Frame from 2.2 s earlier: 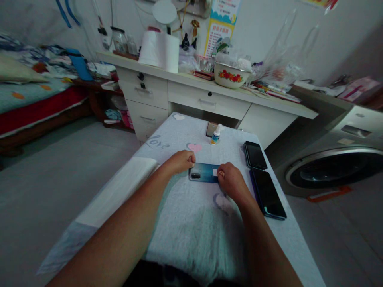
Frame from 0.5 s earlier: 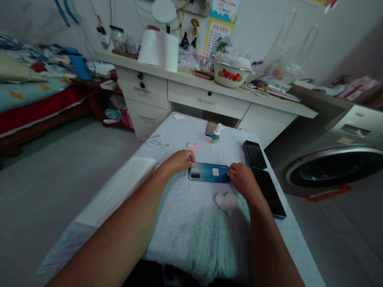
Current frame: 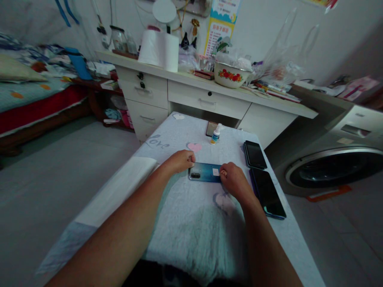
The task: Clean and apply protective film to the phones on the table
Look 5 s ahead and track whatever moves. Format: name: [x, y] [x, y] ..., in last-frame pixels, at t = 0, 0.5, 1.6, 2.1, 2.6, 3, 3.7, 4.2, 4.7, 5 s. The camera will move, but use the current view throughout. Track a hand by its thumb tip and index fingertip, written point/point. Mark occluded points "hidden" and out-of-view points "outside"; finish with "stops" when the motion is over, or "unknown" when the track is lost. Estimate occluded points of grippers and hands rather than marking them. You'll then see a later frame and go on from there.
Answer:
right hand: [224, 171]/[220, 174] [217, 174]/[213, 176] [236, 178]/[232, 181] [224, 177]/[221, 180] [221, 174]/[217, 176] [229, 171]/[225, 172] [225, 170]/[222, 172] [232, 172]/[228, 174] [221, 171]/[218, 174] [231, 173]/[227, 174]

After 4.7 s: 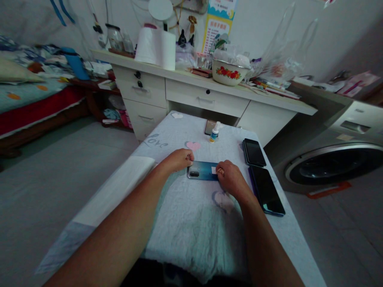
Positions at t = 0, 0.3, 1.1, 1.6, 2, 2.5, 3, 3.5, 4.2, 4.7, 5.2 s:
right hand: [220, 169]/[217, 172] [229, 171]/[225, 172] [233, 173]/[229, 174] [228, 165]/[225, 166] [227, 162]/[225, 163] [219, 166]/[216, 168] [228, 169]/[224, 171] [234, 178]/[230, 180] [226, 162]/[223, 164] [211, 163]/[208, 165] [216, 164]/[213, 167]

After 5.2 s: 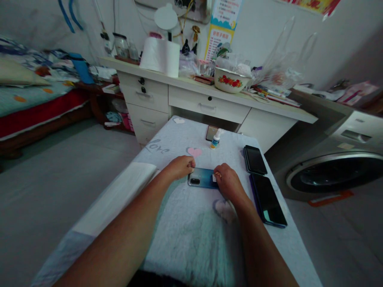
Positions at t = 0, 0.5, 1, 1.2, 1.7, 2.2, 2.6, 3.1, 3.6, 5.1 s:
blue smartphone: [207, 179] [207, 178] [204, 175] [200, 175] [207, 178] [203, 178] [198, 180] [208, 179] stops
left hand: [191, 170]/[194, 170] [192, 171]/[194, 170] [192, 171]/[194, 170] [192, 170]/[194, 170] [191, 170]/[194, 170] [191, 170]/[193, 169] [191, 170]/[193, 169] [191, 170]/[193, 170] [192, 170]/[192, 170] [194, 192]/[199, 171]
right hand: [217, 172]/[214, 175] [217, 172]/[213, 174] [206, 182]/[201, 185] [205, 179]/[200, 181] [218, 170]/[215, 172] [210, 167]/[206, 170] [200, 166]/[198, 169] [224, 169]/[221, 172] [233, 177]/[230, 179] [228, 173]/[223, 173]

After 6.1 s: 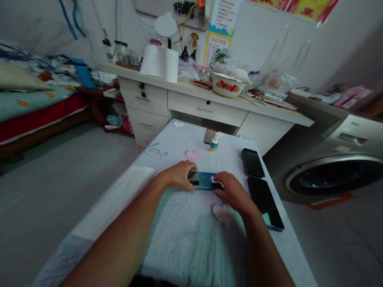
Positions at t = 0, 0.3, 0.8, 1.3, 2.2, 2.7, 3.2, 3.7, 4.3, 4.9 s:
blue smartphone: [206, 181] [206, 180] [208, 172] [205, 176] [202, 186] stops
left hand: [191, 190]/[196, 174] [193, 187]/[196, 174] [200, 166]/[195, 165] [192, 158]/[197, 151] [192, 165]/[198, 162] [191, 165]/[195, 165] [193, 166]/[197, 167] [193, 167]/[197, 167] [191, 170]/[197, 167] [191, 170]/[196, 165]
right hand: [216, 191]/[213, 182] [217, 188]/[212, 183] [219, 180]/[215, 179] [213, 178]/[214, 185] [214, 178]/[210, 178] [210, 183]/[207, 181] [210, 191]/[206, 191] [211, 179]/[207, 179] [210, 177]/[207, 177] [204, 166]/[202, 168]

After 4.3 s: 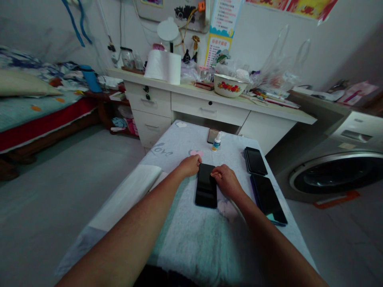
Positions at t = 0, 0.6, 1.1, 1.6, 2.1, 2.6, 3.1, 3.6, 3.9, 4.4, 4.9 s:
right hand: [213, 174]/[211, 174] [208, 164]/[205, 166] [202, 163]/[199, 163] [209, 164]/[207, 165] [215, 165]/[213, 166] [208, 163]/[206, 165] [207, 164]/[205, 165] [218, 166]/[216, 167] [214, 165]/[212, 166] [205, 162]/[203, 164] [201, 166]/[199, 168]

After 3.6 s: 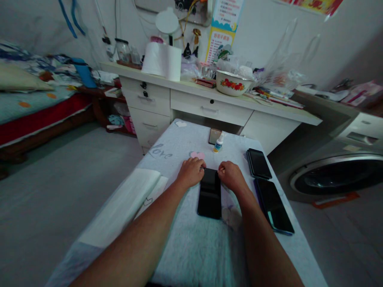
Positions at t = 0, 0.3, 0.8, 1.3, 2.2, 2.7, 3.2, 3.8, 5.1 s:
right hand: [221, 171]/[219, 171] [217, 169]/[215, 170] [207, 166]/[205, 168] [204, 170]/[201, 172] [204, 168]/[201, 169] [210, 166]/[207, 168] [208, 167]/[205, 168] [220, 171]/[218, 173] [208, 169]/[205, 169]

